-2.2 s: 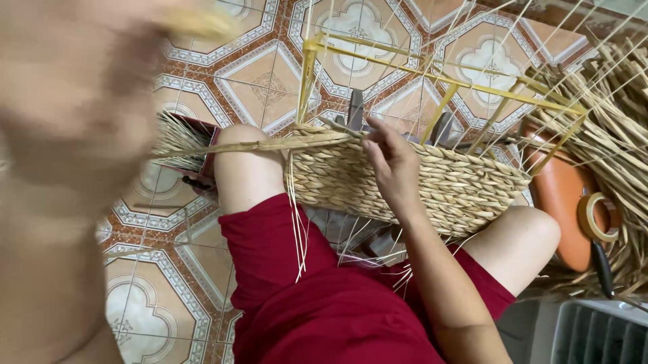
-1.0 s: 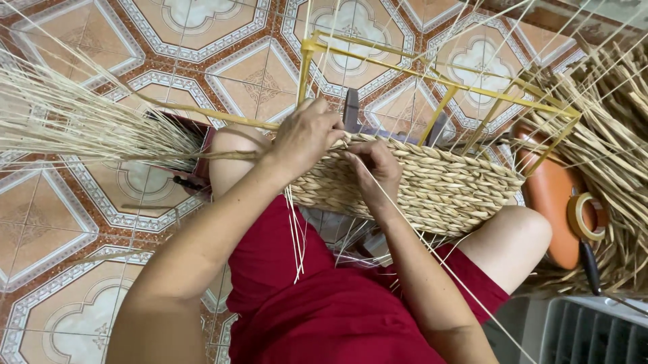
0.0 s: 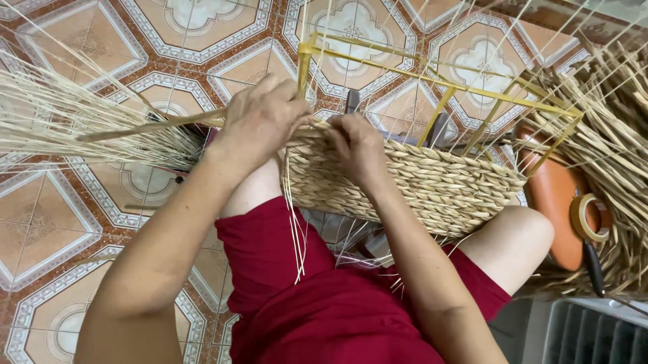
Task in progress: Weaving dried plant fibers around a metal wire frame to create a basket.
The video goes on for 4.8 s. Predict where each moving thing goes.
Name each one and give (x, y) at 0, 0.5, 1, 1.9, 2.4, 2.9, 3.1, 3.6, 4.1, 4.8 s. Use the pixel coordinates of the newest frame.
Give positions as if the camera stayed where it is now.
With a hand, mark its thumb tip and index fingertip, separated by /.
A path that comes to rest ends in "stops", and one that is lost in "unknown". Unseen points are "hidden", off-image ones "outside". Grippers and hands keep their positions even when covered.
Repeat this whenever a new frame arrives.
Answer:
yellowish dried fiber strand: (208, 121) (218, 127) (215, 128) (197, 129) (209, 130) (215, 132) (203, 145) (204, 73) (218, 88) (182, 125)
brownish dried fiber strand: (177, 121) (223, 151) (235, 50) (210, 58) (210, 115) (211, 112) (214, 120) (215, 122) (239, 58) (188, 176)
left hand: (302, 118)/(301, 112) (322, 124)/(316, 128) (335, 127)/(317, 136) (295, 113)/(274, 62) (312, 142)/(309, 129) (311, 129)/(314, 120) (305, 133)/(304, 116) (298, 117)/(301, 123) (302, 99)/(307, 79) (290, 127)/(284, 126)
right hand: (329, 132)/(333, 123) (332, 127)/(334, 125) (338, 127)/(344, 121) (329, 128)/(324, 122) (329, 123)/(334, 118) (354, 118)/(352, 116) (320, 132)/(317, 114) (318, 118)/(320, 113) (316, 120)/(314, 114) (311, 123)/(315, 122)

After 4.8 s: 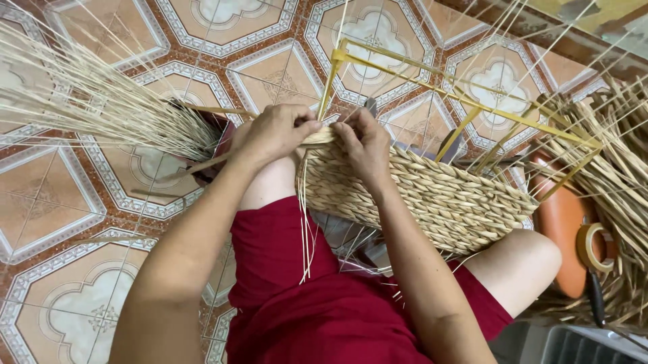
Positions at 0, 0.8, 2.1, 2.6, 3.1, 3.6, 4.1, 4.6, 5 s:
yellowish dried fiber strand: (218, 110) (222, 152) (228, 157) (218, 158) (216, 165) (296, 148) (297, 151) (280, 160) (211, 199)
brownish dried fiber strand: (213, 162) hidden (311, 37) (292, 35) (406, 66) (351, 69) (302, 81) (260, 124) (394, 72)
left hand: (318, 125)/(311, 124) (316, 170)/(311, 145) (320, 109)/(314, 106) (310, 117)/(290, 77) (317, 107)/(320, 100) (293, 99)/(302, 112) (267, 106)/(273, 103) (225, 116)/(232, 110) (288, 154)/(290, 134)
right hand: (338, 123)/(343, 123) (342, 123)/(345, 125) (342, 118)/(357, 105) (335, 108)/(343, 102) (328, 114)/(325, 114) (348, 115)/(349, 104) (356, 120)/(352, 113) (350, 123)/(343, 115) (340, 134)/(338, 132)

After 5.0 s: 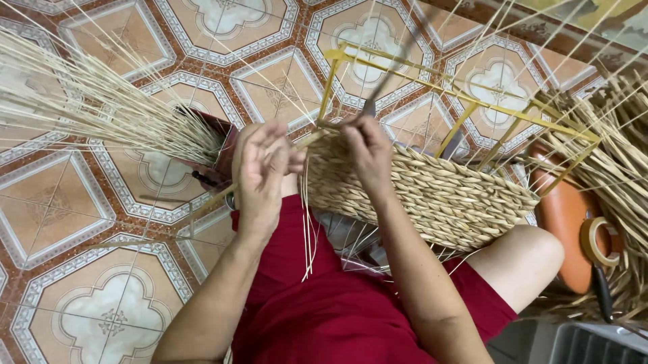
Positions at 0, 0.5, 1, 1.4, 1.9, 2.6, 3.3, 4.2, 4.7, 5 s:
yellowish dried fiber strand: (213, 200) (241, 97) (213, 95) (263, 76) (346, 98) (363, 96) (384, 164) (350, 191) (422, 117) (416, 154)
brownish dried fiber strand: (390, 73) (425, 102) (422, 109) (404, 194) (406, 186) (392, 187) (368, 191) (375, 223) (372, 202) (357, 207)
left hand: (287, 155)/(289, 136) (311, 125)/(309, 127) (307, 123)/(305, 126) (315, 120)/(305, 117) (316, 134)/(332, 122) (317, 113)/(324, 116) (309, 115)/(314, 122) (334, 127)/(337, 117) (333, 123)/(337, 114) (336, 115)/(338, 110)
right hand: (338, 135)/(337, 134) (365, 144)/(363, 139) (359, 153)/(358, 148) (344, 181)/(333, 176) (347, 120)/(354, 95) (354, 142)/(352, 140) (416, 187)/(419, 191) (346, 153)/(350, 146) (359, 119)/(350, 119) (385, 122)/(368, 123)

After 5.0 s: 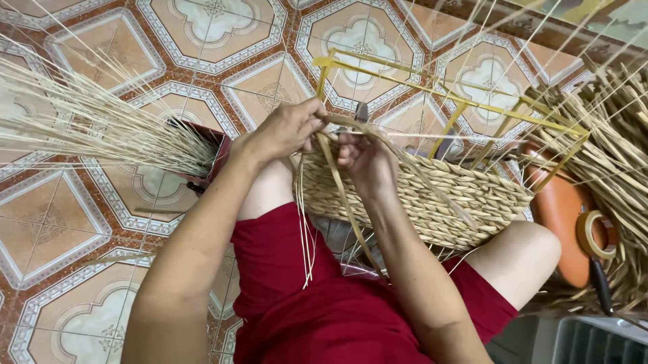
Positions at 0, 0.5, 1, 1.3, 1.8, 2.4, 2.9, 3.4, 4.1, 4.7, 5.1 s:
yellowish dried fiber strand: (405, 157) (352, 134) (430, 171) (418, 166) (397, 157) (371, 147) (384, 149) (418, 150) (413, 107) hidden hidden
brownish dried fiber strand: (349, 212) (361, 210) (359, 221) (428, 116) (356, 129) hidden hidden (366, 160) (398, 202) (398, 195) (398, 195)
left hand: (324, 122)/(326, 117) (335, 130)/(335, 129) (335, 117)/(337, 117) (345, 135)/(346, 131) (347, 130)/(344, 128) (331, 116)/(334, 113) (353, 142)/(355, 138) (350, 133)/(354, 129) (371, 141)/(371, 138) (315, 112)/(319, 102) (313, 130)/(319, 127)
right hand: (372, 126)/(356, 128) (364, 140)/(364, 122) (354, 178)/(345, 163) (373, 136)/(369, 112) (366, 141)/(365, 128) (392, 161)/(401, 156) (402, 154)/(402, 147) (387, 123)/(386, 119) (385, 152)/(394, 125) (487, 185)/(482, 175) outside

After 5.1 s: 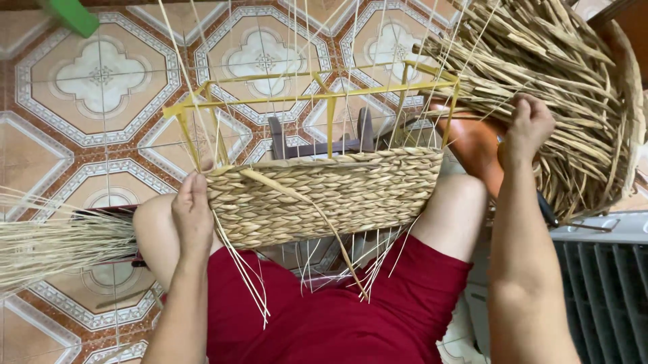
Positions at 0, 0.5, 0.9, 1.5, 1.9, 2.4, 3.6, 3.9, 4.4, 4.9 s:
woven basket on yellow wire frame: (324, 180) (323, 179) (322, 178) (315, 179) (316, 176) (310, 181) (312, 182) (315, 177) stops
brownish dried fiber strand: (314, 204) (314, 204) (314, 204) (314, 204) (314, 204) (314, 216) (320, 234) (276, 162) (276, 166) (316, 199)
long pale dried fiber strand: hidden hidden hidden (578, 17) (495, 99) (386, 205) (383, 193) (401, 197) (408, 212) (377, 166)
left hand: (200, 176)/(209, 168) (195, 176)/(207, 174) (194, 175)/(207, 171) (189, 175)/(202, 171) (190, 171)/(194, 166) (228, 174)/(223, 164) (232, 162)/(224, 155) (245, 160)/(246, 153) (240, 161)/(242, 154) (258, 162)/(265, 154)
right hand: (529, 99)/(522, 98) (494, 90)/(502, 83) (494, 92)/(496, 87) (577, 32)/(575, 29) unknown

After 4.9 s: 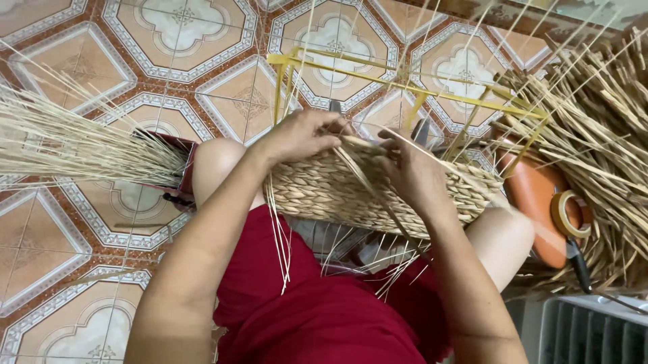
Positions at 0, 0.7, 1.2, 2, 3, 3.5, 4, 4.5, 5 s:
brownish dried fiber strand: (375, 192) (363, 153) (390, 220) (368, 196) (413, 119) (412, 140) (399, 192) (377, 167) (375, 214)
long pale dried fiber strand: (461, 177) (481, 103) (446, 191) (487, 243) (471, 240) (464, 259) (389, 154) (434, 157) (483, 161)
left hand: (340, 139)/(347, 135) (344, 149)/(346, 134) (342, 142)/(340, 133) (358, 131)/(357, 138) (361, 137)/(356, 128) (370, 139)/(370, 136) (377, 136)/(379, 138) (373, 157)/(382, 122) (373, 145)/(376, 141)
right hand: (378, 155)/(384, 135) (381, 168)/(385, 163) (366, 133)/(365, 116) (401, 167)/(408, 155) (389, 151)/(391, 141) (382, 154)/(381, 150) (394, 163)/(409, 159) (398, 186)/(405, 176) (397, 142)/(399, 126)

